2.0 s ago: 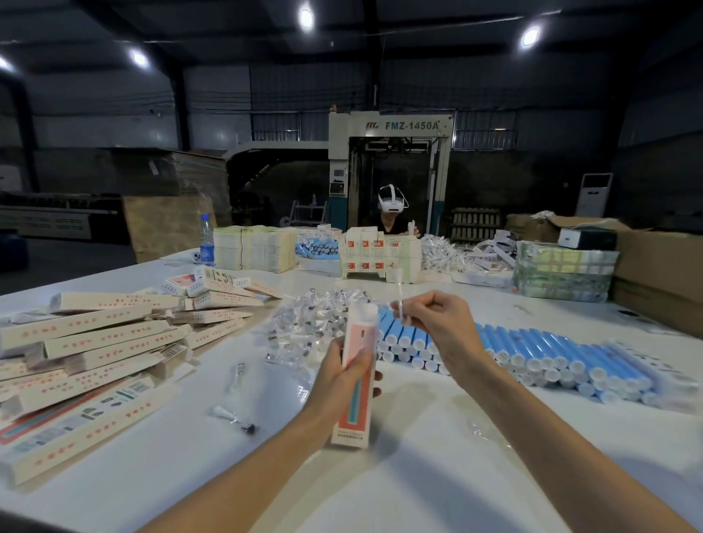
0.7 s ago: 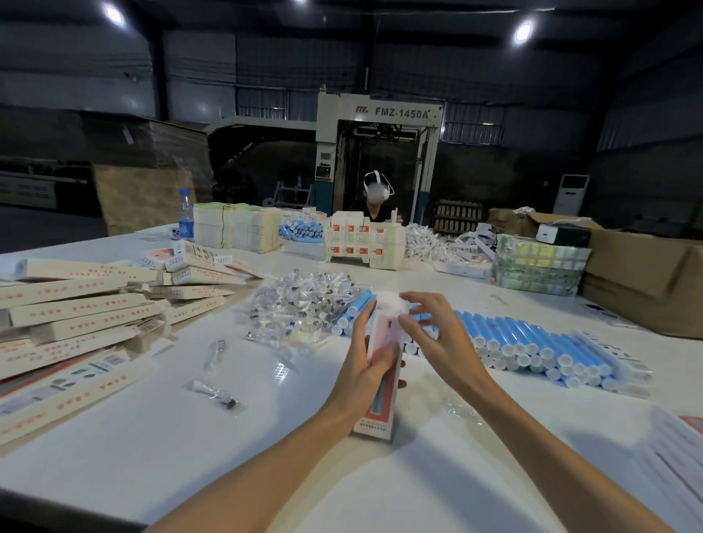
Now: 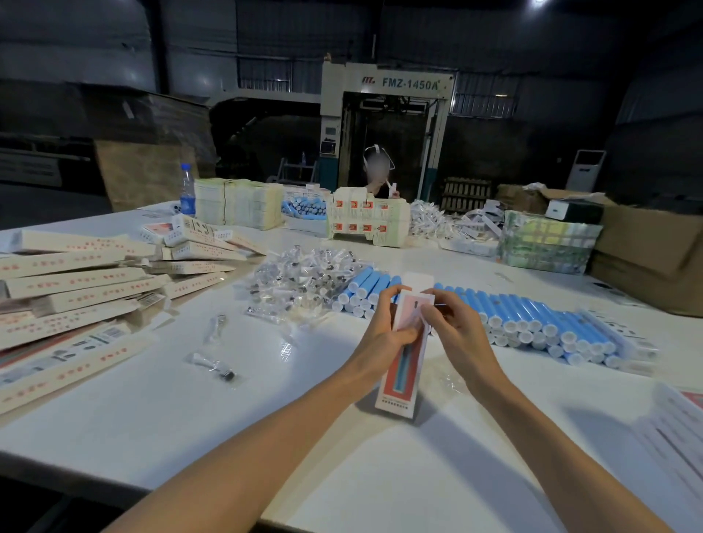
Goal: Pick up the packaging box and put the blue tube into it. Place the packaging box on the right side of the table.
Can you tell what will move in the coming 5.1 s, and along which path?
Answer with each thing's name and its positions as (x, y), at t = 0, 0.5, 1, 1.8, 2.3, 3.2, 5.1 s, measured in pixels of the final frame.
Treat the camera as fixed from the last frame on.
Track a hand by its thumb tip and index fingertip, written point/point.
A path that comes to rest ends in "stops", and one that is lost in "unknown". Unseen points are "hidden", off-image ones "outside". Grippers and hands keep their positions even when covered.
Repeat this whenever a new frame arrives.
white and red packaging box: (404, 352) (404, 357) (403, 358) (402, 356) (397, 356) (415, 351) outside
left hand: (420, 323)/(411, 291) (425, 322)/(416, 295) (422, 321)/(409, 294) (423, 324)/(401, 278) (413, 321)/(407, 290) (414, 317)/(391, 296) (479, 406)/(475, 415)
right hand: (424, 304)/(418, 296) (433, 286)/(435, 278) (429, 289)/(423, 293) (429, 296)/(423, 291) (416, 309)/(417, 290) (427, 312)/(408, 325) outside

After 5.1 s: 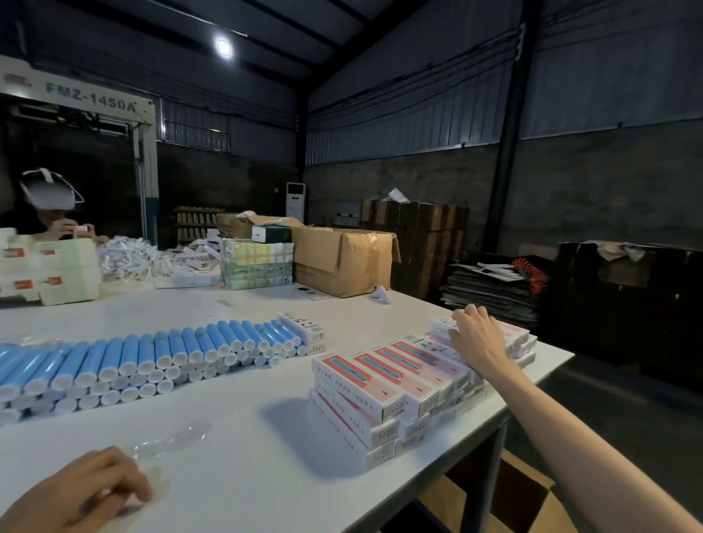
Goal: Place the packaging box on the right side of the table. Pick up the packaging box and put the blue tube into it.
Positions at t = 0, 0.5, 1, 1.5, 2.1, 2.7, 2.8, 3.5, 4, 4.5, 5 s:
left hand: (160, 466)/(166, 475) (89, 455)/(104, 459) outside unknown
right hand: (453, 327)/(458, 317) (132, 356)/(127, 364) (2, 454)/outside outside outside outside (2, 359)/(0, 362) outside (7, 345)/(24, 312) outside outside

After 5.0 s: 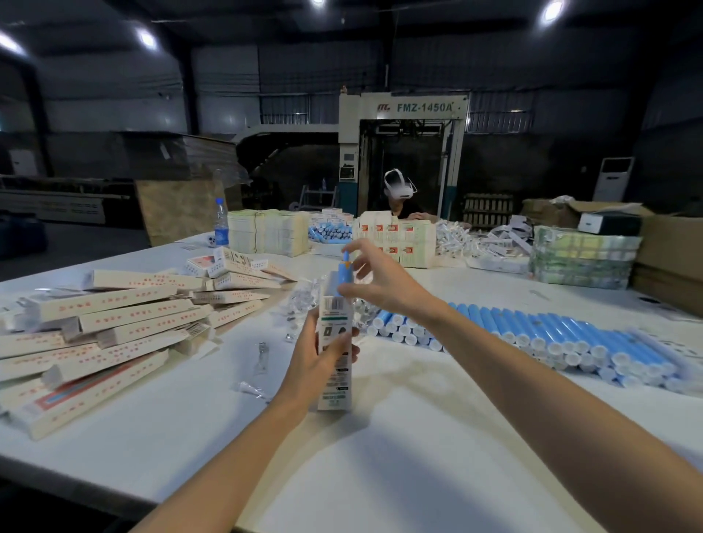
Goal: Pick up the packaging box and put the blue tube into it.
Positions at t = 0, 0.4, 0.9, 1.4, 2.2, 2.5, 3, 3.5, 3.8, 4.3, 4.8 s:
white and red packaging box: (335, 346) (316, 340) (334, 344) (407, 352) (420, 361) (423, 361) (424, 369) stops
small nozzle in clear wrapper: hidden hidden (358, 330) (460, 242) hidden hidden hidden hidden hidden hidden hidden
left hand: (351, 327)/(338, 310) (325, 323)/(310, 305) (348, 331)/(336, 315) (427, 339)/(412, 322) (440, 348)/(412, 317) (438, 347)/(405, 294) (441, 349)/(413, 303) (438, 353)/(410, 302) (440, 353)/(413, 302) (439, 351)/(403, 297) (440, 350)/(409, 303)
right hand: (339, 284)/(342, 254) (377, 320)/(361, 309) (364, 345)/(352, 337) (459, 242)/(472, 221) (438, 294)/(435, 277) (432, 330)/(436, 298) (431, 324)/(429, 306) (433, 299)/(429, 297) (434, 293)/(428, 298) (428, 302)/(421, 302) (430, 319)/(421, 303)

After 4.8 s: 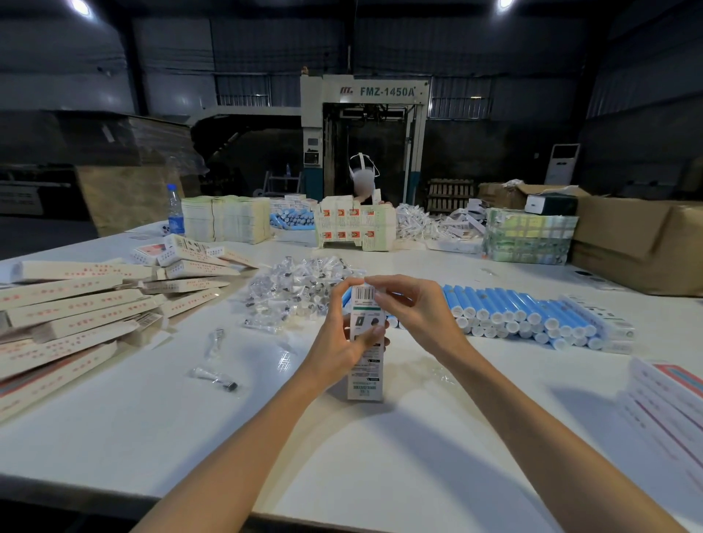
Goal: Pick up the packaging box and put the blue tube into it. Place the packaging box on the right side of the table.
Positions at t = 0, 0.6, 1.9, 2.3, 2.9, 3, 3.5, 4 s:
white and red packaging box: (367, 342) (364, 337) outside outside outside outside hidden hidden
left hand: (389, 324)/(361, 281) (371, 320)/(342, 282) (387, 389)/(393, 386) unknown
right hand: (379, 295)/(371, 280) (376, 312)/(360, 311) outside outside outside outside (403, 331)/(398, 339) (388, 337)/(381, 343)

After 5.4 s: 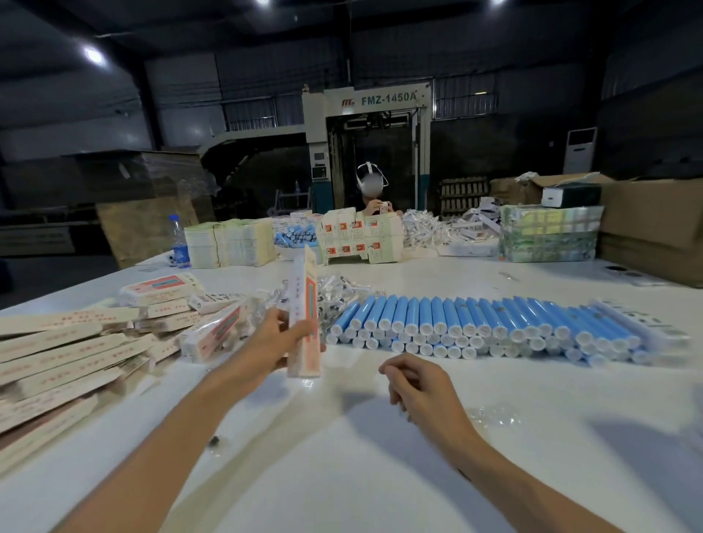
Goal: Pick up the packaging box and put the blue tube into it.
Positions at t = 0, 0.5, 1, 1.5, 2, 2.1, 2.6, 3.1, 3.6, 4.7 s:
white and red packaging box: (304, 314) (309, 353) (319, 355) (353, 354) (378, 373) (377, 373) (377, 371) (328, 359) (241, 338) (311, 367)
blue tube with white cap: hidden hidden (472, 316) (481, 310) (429, 252) (408, 258) (399, 263) hidden hidden hidden
small nozzle in clear wrapper: hidden hidden hidden hidden hidden hidden hidden hidden (274, 355) (304, 270)
left hand: (317, 322)/(302, 317) (339, 348)/(314, 337) (318, 335)/(319, 334) (365, 342)/(357, 329) (395, 359)/(382, 341) (395, 358)/(382, 341) (398, 357)/(382, 336) (340, 343)/(328, 335) (247, 340)/(232, 327) (325, 353)/(315, 338)
right hand: (390, 372)/(380, 379) (463, 305)/(462, 299) (481, 336)/(477, 329) (466, 332)/(492, 302) (404, 266)/(415, 256) (390, 276)/(402, 255) (382, 284)/(393, 281) (368, 292)/(369, 277) (271, 356)/(265, 332) (302, 271)/(306, 254)

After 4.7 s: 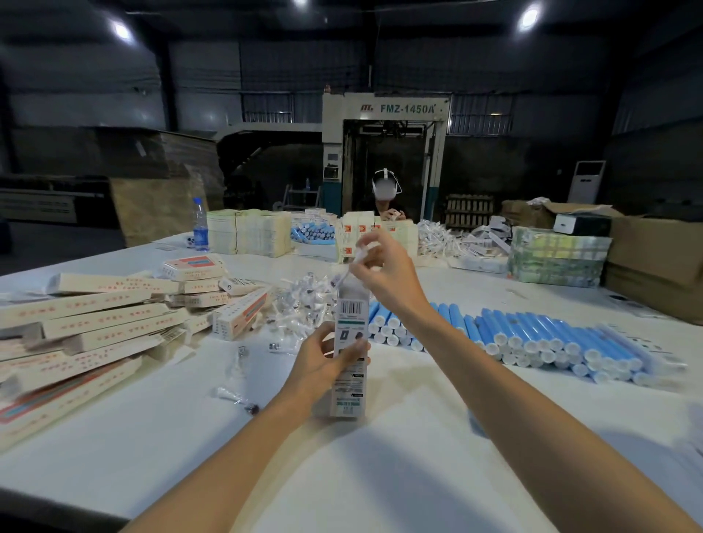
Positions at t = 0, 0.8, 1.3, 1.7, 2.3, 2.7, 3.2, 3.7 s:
white and red packaging box: (350, 352) (349, 355) (353, 353) (370, 355) (383, 378) stops
small nozzle in clear wrapper: (354, 264) (346, 292) hidden hidden hidden hidden hidden hidden
left hand: (367, 340)/(353, 327) (368, 337)/(353, 325) (372, 342)/(345, 293) (391, 346)/(373, 296) (400, 364)/(382, 314) (400, 366)/(383, 317) (402, 365)/(382, 313) (398, 362)/(374, 306)
right hand: (352, 264)/(357, 249) (348, 289)/(346, 291) (366, 330)/(366, 293) (384, 331)/(384, 309) (403, 309)/(405, 309) (404, 303)/(399, 310) (397, 315)/(395, 316) (393, 321)/(381, 313)

